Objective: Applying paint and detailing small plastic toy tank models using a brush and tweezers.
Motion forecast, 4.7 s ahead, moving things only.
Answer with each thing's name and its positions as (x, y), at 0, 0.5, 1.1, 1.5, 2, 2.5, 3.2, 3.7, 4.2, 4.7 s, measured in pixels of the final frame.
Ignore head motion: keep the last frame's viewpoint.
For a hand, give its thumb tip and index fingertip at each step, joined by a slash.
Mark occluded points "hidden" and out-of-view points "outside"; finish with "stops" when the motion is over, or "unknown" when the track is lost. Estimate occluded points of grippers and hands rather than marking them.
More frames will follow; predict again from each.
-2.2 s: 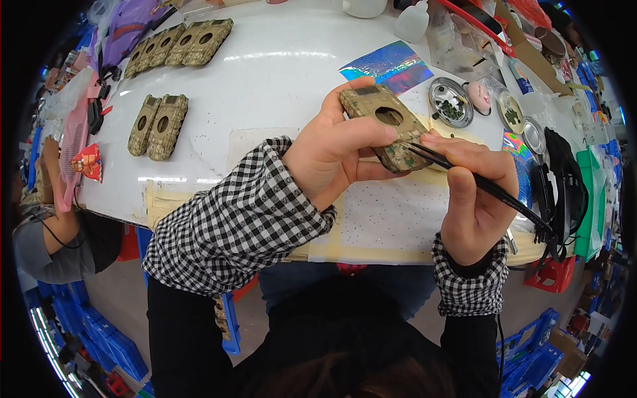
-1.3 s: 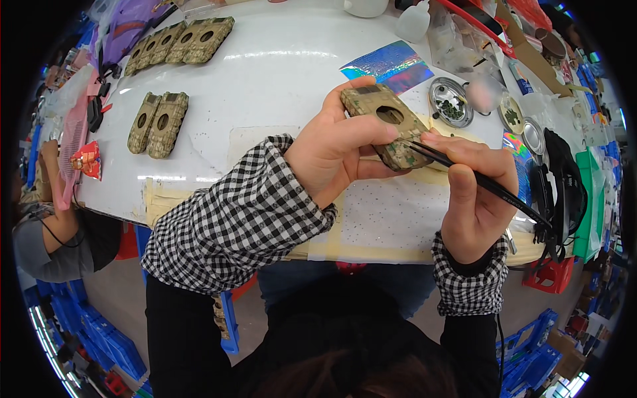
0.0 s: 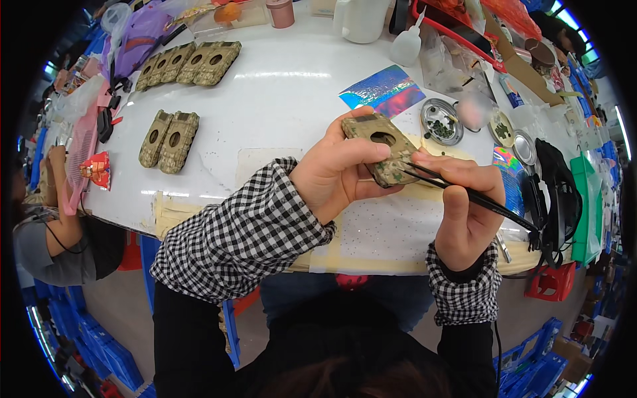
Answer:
camouflage toy tank hull: (383, 149) (384, 150) (392, 146) (393, 153) (380, 146) (382, 153) (396, 165) (394, 164) (392, 164) (387, 160)
black tweezers: (468, 194) (469, 197) (482, 189) (494, 193) (478, 193) (492, 199) (480, 196) (477, 196) (500, 196) (494, 213)
small wooden toothpick: hidden hidden hidden hidden (447, 171) (454, 171) (428, 178) (426, 179) (469, 169) (445, 168)
left hand: (384, 149)/(374, 113) (379, 145)/(383, 114) (377, 127)/(386, 113) (381, 132)/(384, 118) (356, 120)/(385, 115) (361, 125)/(390, 118) (379, 142)/(397, 124) unknown

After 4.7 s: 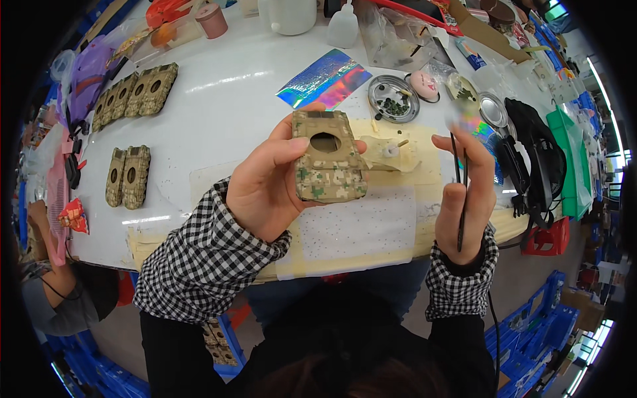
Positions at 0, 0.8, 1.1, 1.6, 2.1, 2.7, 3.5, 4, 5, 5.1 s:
camouflage toy tank hull: (327, 155) (327, 159) (328, 160) (329, 160) (329, 160) (329, 160) (340, 156) stops
black tweezers: (462, 191) (443, 206) (443, 207) (442, 207) (443, 206) (442, 207) (448, 168) (428, 170) (426, 180) (426, 180)
right hand: (434, 172)/(453, 132) (420, 201)/(417, 200) (417, 202)/(416, 201) (417, 202)/(416, 202) (417, 202)/(416, 200) (418, 202)/(416, 202) (404, 173)/(405, 162) (379, 177)/(380, 168) (372, 184)/(375, 171) (372, 184)/(375, 171)

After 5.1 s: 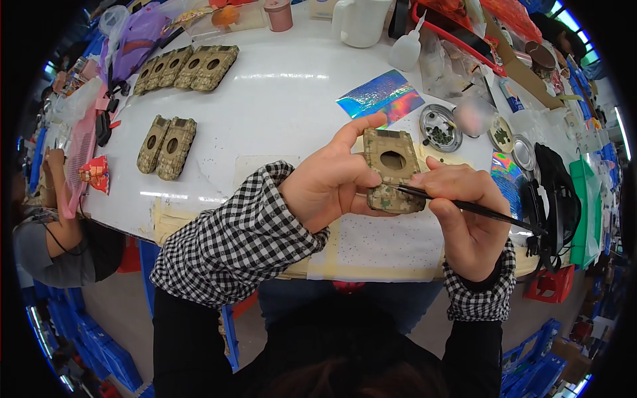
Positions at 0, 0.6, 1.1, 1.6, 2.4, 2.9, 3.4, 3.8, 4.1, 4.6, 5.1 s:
camouflage toy tank hull: (393, 171) (392, 171) (392, 173) (394, 170) (395, 171) (395, 172) (395, 172) (394, 172) (394, 172) (395, 172) (386, 160)
black tweezers: (470, 207) (467, 211) (463, 214) (468, 207) (466, 207) (464, 207) (463, 207) (463, 208) (463, 208) (478, 199) (554, 243)

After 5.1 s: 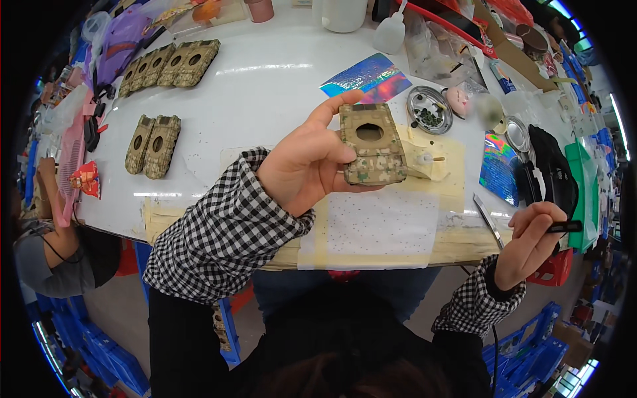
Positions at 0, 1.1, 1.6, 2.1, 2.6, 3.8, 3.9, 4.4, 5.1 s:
camouflage toy tank hull: (371, 143) (367, 134) (368, 134) (368, 133) (365, 134) (364, 136) (366, 136) (387, 106) (369, 134)
black tweezers: (552, 227) (474, 217) (474, 217) (474, 217) (474, 217) (561, 236) (544, 200) (492, 168) (466, 181)
left hand: (350, 152)/(366, 97) (346, 140)/(359, 93) unknown
right hand: (544, 222)/(530, 205) (407, 371)/(391, 349) (410, 370)/(393, 358) (402, 369)/(388, 354) (424, 323)/(422, 318) (572, 200)/(534, 180) (520, 141)/(503, 148) (466, 133)/(467, 131) (438, 163)/(445, 153)

